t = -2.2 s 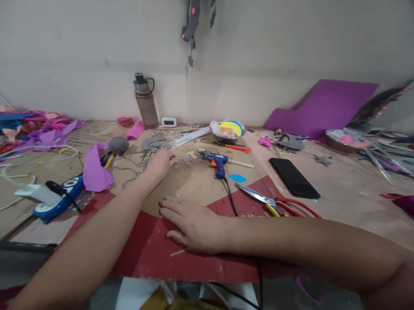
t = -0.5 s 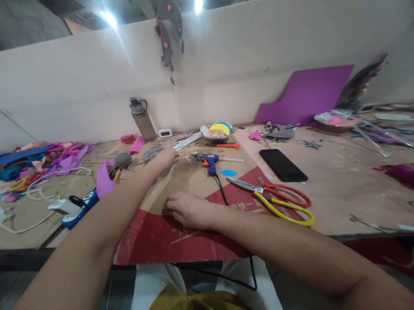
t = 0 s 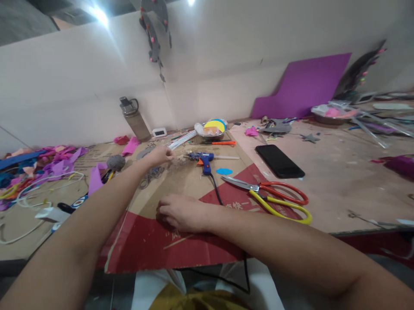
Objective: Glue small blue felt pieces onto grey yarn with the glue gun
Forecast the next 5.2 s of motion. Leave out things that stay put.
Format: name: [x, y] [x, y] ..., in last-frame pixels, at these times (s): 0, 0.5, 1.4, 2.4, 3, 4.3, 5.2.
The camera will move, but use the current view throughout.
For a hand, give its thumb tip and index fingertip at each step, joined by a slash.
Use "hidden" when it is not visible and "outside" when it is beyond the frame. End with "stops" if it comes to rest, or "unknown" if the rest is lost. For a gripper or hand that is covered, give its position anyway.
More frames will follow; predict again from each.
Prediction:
grey yarn strand: [153, 174] [154, 177] [163, 193] [167, 179] [133, 180] [128, 183] [131, 183]
left hand: [172, 160]/[172, 162] [173, 164]/[176, 167] [170, 198]/[172, 201] [174, 175]/[173, 163] [132, 149]/[141, 151] [122, 150]/[135, 154] [131, 152]/[139, 156]
right hand: [163, 221]/[162, 219] [163, 222]/[161, 220] [180, 174]/[175, 178] [174, 176]/[180, 178] [164, 203]/[168, 183] [149, 288]/[134, 273] [169, 179]/[172, 184]

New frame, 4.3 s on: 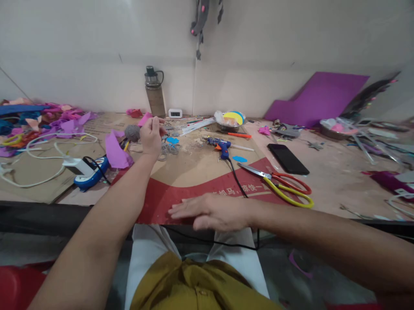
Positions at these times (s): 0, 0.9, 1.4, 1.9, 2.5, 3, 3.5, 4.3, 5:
grey yarn strand: [163, 145] [165, 145] [168, 144] [170, 143] [170, 143] [172, 143] [171, 144] [170, 143] [191, 141]
right hand: [189, 228]/[168, 220] [193, 152]/[195, 157] [182, 235]/[173, 197] [205, 224]/[195, 195] [217, 161]/[216, 162] [200, 167]/[198, 156] [200, 156]/[196, 150] [179, 220]/[167, 220] [192, 137]/[195, 139]

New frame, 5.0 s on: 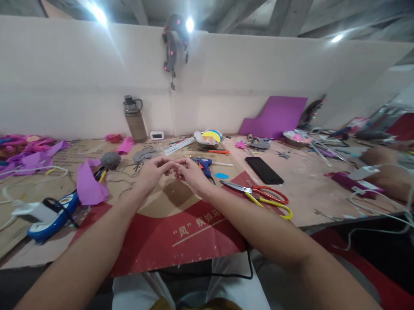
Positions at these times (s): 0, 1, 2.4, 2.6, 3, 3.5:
grey yarn strand: [173, 167] [176, 169] [164, 175] [165, 174] [171, 179] [174, 164]
left hand: [176, 163]/[175, 165] [177, 158]/[177, 168] [159, 178]/[156, 170] [159, 171]/[155, 169] [177, 170]/[175, 171] [164, 173]/[165, 165]
right hand: [173, 163]/[177, 164] [182, 159]/[176, 163] [177, 174]/[175, 176] [178, 174]/[175, 176] [173, 174]/[175, 177] [206, 140]/[205, 152]

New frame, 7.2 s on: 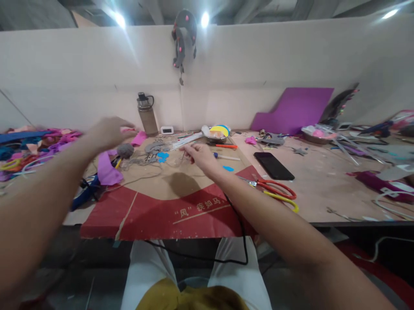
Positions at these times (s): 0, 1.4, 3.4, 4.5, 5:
blue hot glue gun: [215, 155] [215, 155] [209, 138] hidden [198, 142]
grey yarn strand: [165, 165] [170, 170] [174, 174] stops
right hand: [186, 145]/[182, 151] [170, 192]/[173, 196] [206, 151]/[208, 145] unknown

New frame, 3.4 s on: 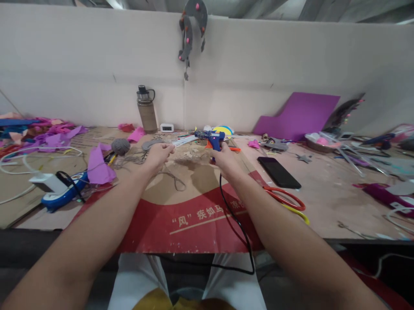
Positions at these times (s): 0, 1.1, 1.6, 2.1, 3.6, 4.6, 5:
blue hot glue gun: [214, 138] hidden [202, 142] hidden [206, 154] stops
left hand: [175, 146]/[174, 152] [175, 146]/[173, 151] [175, 145]/[173, 150] [174, 144]/[174, 150] [191, 142]/[187, 150] [198, 149]/[195, 157] [200, 153]/[194, 159]

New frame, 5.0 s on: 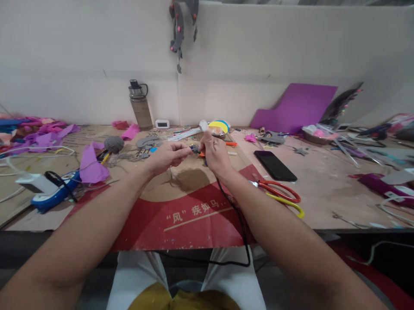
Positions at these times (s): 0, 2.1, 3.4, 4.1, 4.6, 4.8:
grey yarn strand: [171, 174] [172, 173] [173, 173] [127, 174] stops
left hand: [192, 149]/[188, 156] [188, 144]/[184, 148] [193, 148]/[187, 151] [193, 179]/[195, 178] [193, 172]/[193, 172] [194, 173]/[197, 170]
right hand: [204, 131]/[203, 151] [274, 190]/[268, 176] unknown

